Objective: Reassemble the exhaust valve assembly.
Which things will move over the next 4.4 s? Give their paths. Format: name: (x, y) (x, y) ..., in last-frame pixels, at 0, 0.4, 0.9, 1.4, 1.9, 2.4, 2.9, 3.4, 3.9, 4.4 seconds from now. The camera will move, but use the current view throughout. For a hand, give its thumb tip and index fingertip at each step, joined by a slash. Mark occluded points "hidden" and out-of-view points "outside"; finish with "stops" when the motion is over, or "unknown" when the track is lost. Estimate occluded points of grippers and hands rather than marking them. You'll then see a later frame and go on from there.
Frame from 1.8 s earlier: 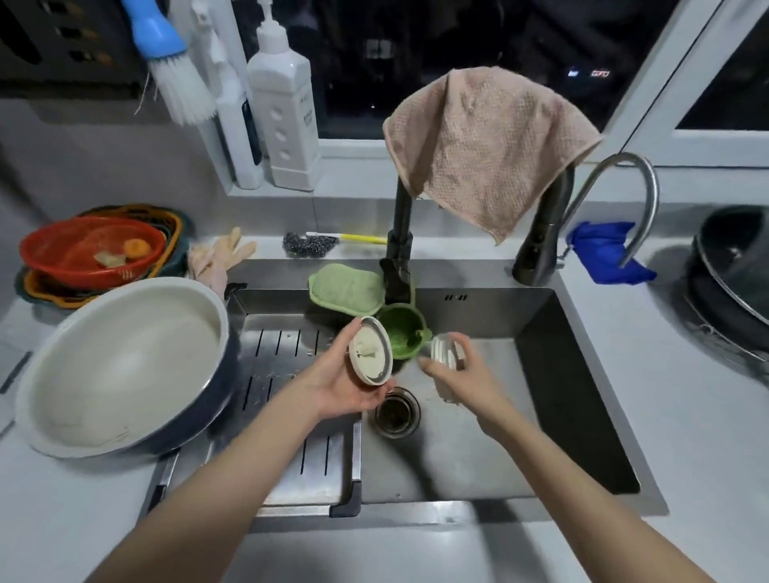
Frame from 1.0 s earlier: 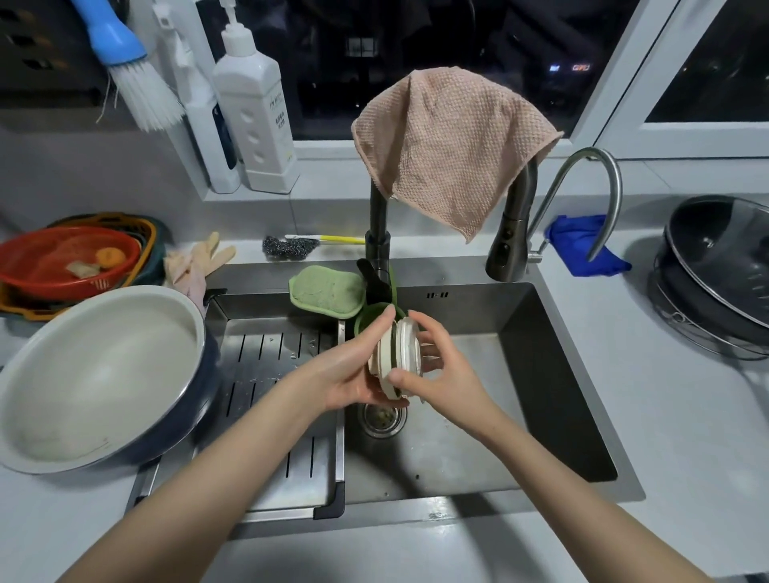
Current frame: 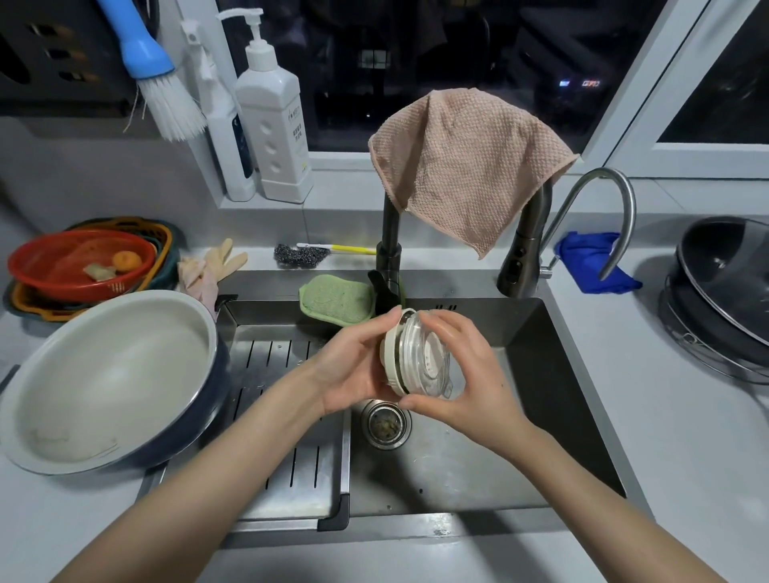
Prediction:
cream plastic valve base: (394, 356) (391, 352) (403, 345) (412, 353) (412, 355) (412, 354) (409, 343) (405, 342) (410, 342) (410, 346)
clear round valve cap with white vent: (423, 357) (420, 356) (459, 332) (439, 343) (429, 350) (429, 352) (436, 339) (431, 340) (436, 343) (441, 346)
left hand: (405, 313)/(439, 331) (402, 304)/(438, 335) (403, 298)/(422, 330) (409, 302)/(432, 338) (411, 305)/(444, 343) (425, 314)/(434, 328) (415, 317)/(424, 308) (416, 318)/(425, 306) (428, 327)/(428, 301) (420, 312)/(436, 307)
right hand: (397, 396)/(415, 310) (394, 400)/(409, 313) (485, 313)/(446, 307) (441, 345)/(430, 306) (420, 361)/(419, 314) (416, 366)/(421, 313) (422, 361)/(431, 304) (409, 365)/(422, 303) (413, 363)/(431, 304) (419, 360)/(423, 310)

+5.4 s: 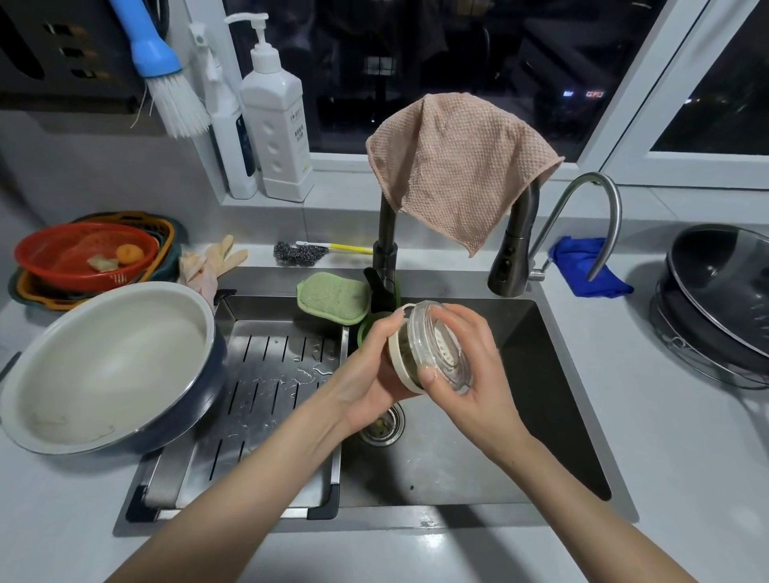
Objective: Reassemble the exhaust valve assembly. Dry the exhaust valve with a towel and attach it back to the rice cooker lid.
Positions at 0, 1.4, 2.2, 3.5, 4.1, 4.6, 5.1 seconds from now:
cream plastic valve base: (404, 352) (421, 327) (428, 322) (410, 361) (364, 297) (350, 262) (402, 305)
clear round valve cap with white vent: (439, 349) (443, 330) (447, 321) (427, 358) (375, 295) (354, 256) (413, 303)
pink towel: (460, 165) (460, 165) (460, 165) (460, 165) (444, 169) (434, 276) (428, 322)
left hand: (412, 313)/(444, 326) (448, 375)/(435, 296) (467, 374)/(446, 281) (439, 331)/(449, 335) (379, 284)/(389, 270) (368, 256)/(373, 272) (432, 300)/(423, 298)
right hand: (418, 357)/(425, 309) (450, 300)/(425, 293) (459, 301)/(439, 272) (402, 351)/(420, 304) (474, 153)/(477, 87) (446, 243)/(445, 252) (478, 267)/(442, 293)

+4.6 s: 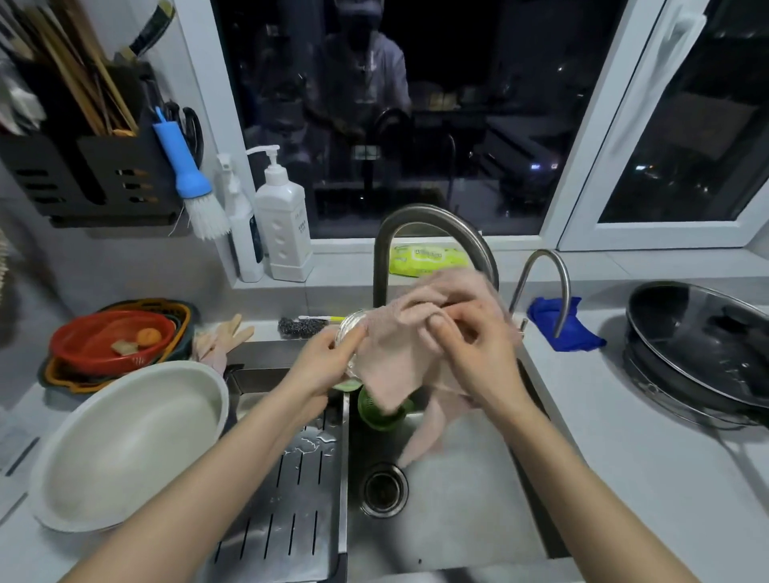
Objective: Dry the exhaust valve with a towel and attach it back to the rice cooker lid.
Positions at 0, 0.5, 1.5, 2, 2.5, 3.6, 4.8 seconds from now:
cream plastic valve base: (351, 334) (396, 368) (400, 388) (392, 403) (292, 533) hidden hidden
clear round valve cap with white vent: (354, 329) (405, 366) (391, 398) (387, 421) hidden hidden hidden
pink towel: (421, 343) (420, 382) (420, 411) (391, 434) (311, 487) hidden hidden
left hand: (366, 329)/(371, 342) (420, 362)/(413, 361) (373, 393)/(388, 368) (397, 393)/(382, 373) (326, 532)/(274, 502) unknown
right hand: (427, 316)/(427, 323) (456, 332)/(429, 356) (428, 342)/(398, 359) (408, 374)/(393, 385) (332, 436)/(304, 460) unknown

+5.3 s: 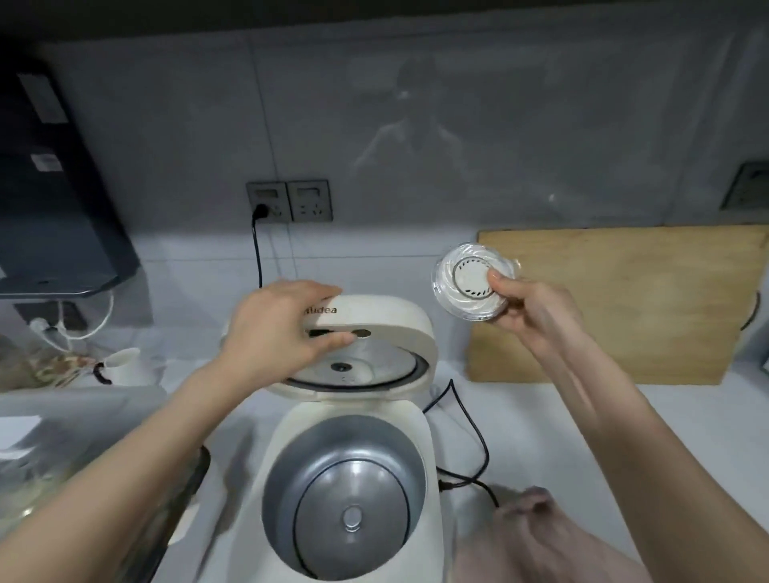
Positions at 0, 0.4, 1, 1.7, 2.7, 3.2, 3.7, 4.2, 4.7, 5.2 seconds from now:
clear round valve cap with white vent: (473, 281) (377, 336) (351, 381) (345, 399) (345, 408) (345, 409) (346, 409) (346, 411) (339, 412) (339, 412)
white rice cooker lid: (342, 346) (331, 433) (341, 488) stops
left hand: (360, 335)/(342, 295) (322, 450)/(327, 426) (325, 477)/(306, 459) (348, 417)/(314, 399) (355, 430)/(333, 387) (358, 430)/(335, 390) (348, 427)/(335, 394) (350, 429)/(337, 394) (335, 449)/(339, 408) (310, 446)/(337, 412)
right hand: (480, 278)/(482, 279) (377, 326)/(387, 321) (352, 367)/(361, 369) (355, 375)/(358, 386) (344, 405)/(352, 381) (342, 422)/(351, 381) (342, 422)/(354, 380) (342, 423)/(356, 380) (342, 485)/(351, 435) outside/(340, 511)

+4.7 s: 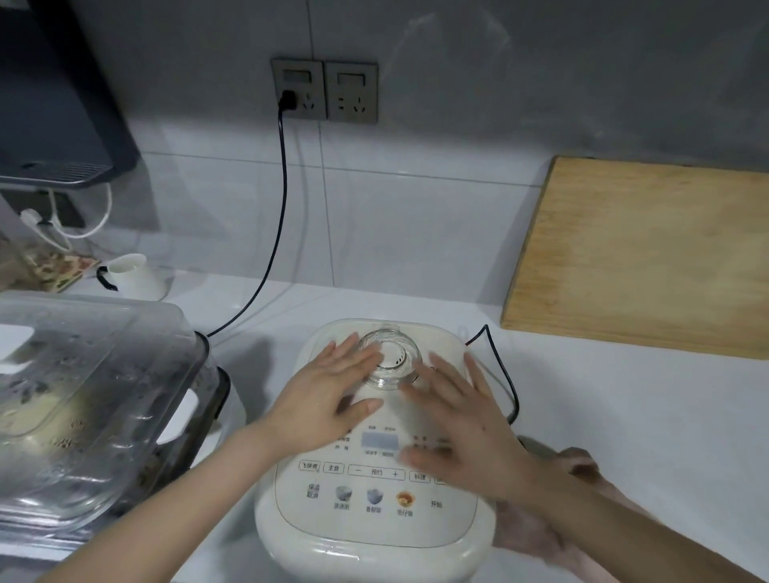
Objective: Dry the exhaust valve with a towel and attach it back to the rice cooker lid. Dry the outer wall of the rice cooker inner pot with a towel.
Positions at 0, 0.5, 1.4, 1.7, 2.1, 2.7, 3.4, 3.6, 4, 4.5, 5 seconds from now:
pink towel: (565, 511) (565, 511) (565, 511) (565, 511) (565, 511) (565, 511) (565, 511) (565, 511) (565, 511) (589, 545) (599, 560)
white rice cooker lid: (379, 445) (379, 445) (379, 445) (379, 445) (386, 428) (383, 380) (400, 272) (409, 269) (394, 272) stops
left hand: (381, 401)/(382, 354) (352, 395)/(380, 358) outside/(374, 484) outside/(363, 487) outside/(370, 483) (344, 556)/(348, 444) (317, 348)/(325, 267) (309, 332)/(333, 274) (465, 452)/(497, 450) (569, 506)/(590, 465) (578, 498)/(577, 501)
right hand: (393, 445)/(398, 386) (386, 573)/(383, 466) outside/(379, 505) outside/(395, 498) outside/(391, 496) outside/(384, 490) (485, 374)/(453, 286) (493, 381)/(469, 299) (607, 519)/(594, 460) outside outside

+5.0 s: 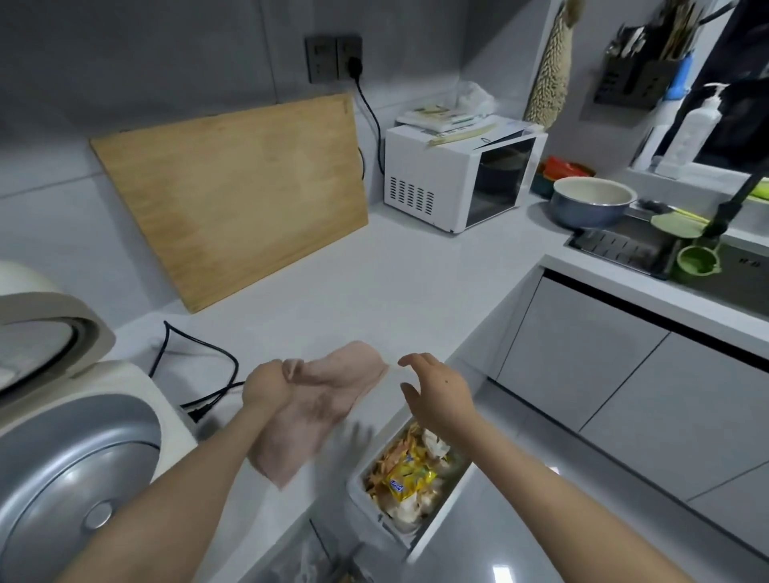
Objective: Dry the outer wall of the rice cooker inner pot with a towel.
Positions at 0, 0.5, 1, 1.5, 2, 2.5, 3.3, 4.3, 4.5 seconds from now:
pink towel: (318, 403) (535, 297) (642, 240) (652, 202) (652, 166) (659, 171) (679, 222) (730, 175) outside
blue inner pot with cream interior: (591, 201) (591, 201) (591, 201) (591, 192) (596, 201) (685, 182) (692, 202) (711, 227) (710, 207)
left hand: (286, 380)/(288, 382) (529, 271)/(539, 267) (602, 201)/(595, 205) (586, 183)/(568, 196) (576, 201)/(579, 200) (648, 170)/(661, 160) (652, 187)/(656, 186) (686, 182)/(704, 178) (677, 179)/(690, 168)
right hand: (402, 373)/(399, 351) (528, 285)/(525, 265) (666, 232)/(654, 231) (667, 187)/(664, 192) (665, 156)/(666, 156) (640, 174)/(640, 168) (686, 208)/(691, 227) (736, 179)/(751, 169) (763, 194)/outside

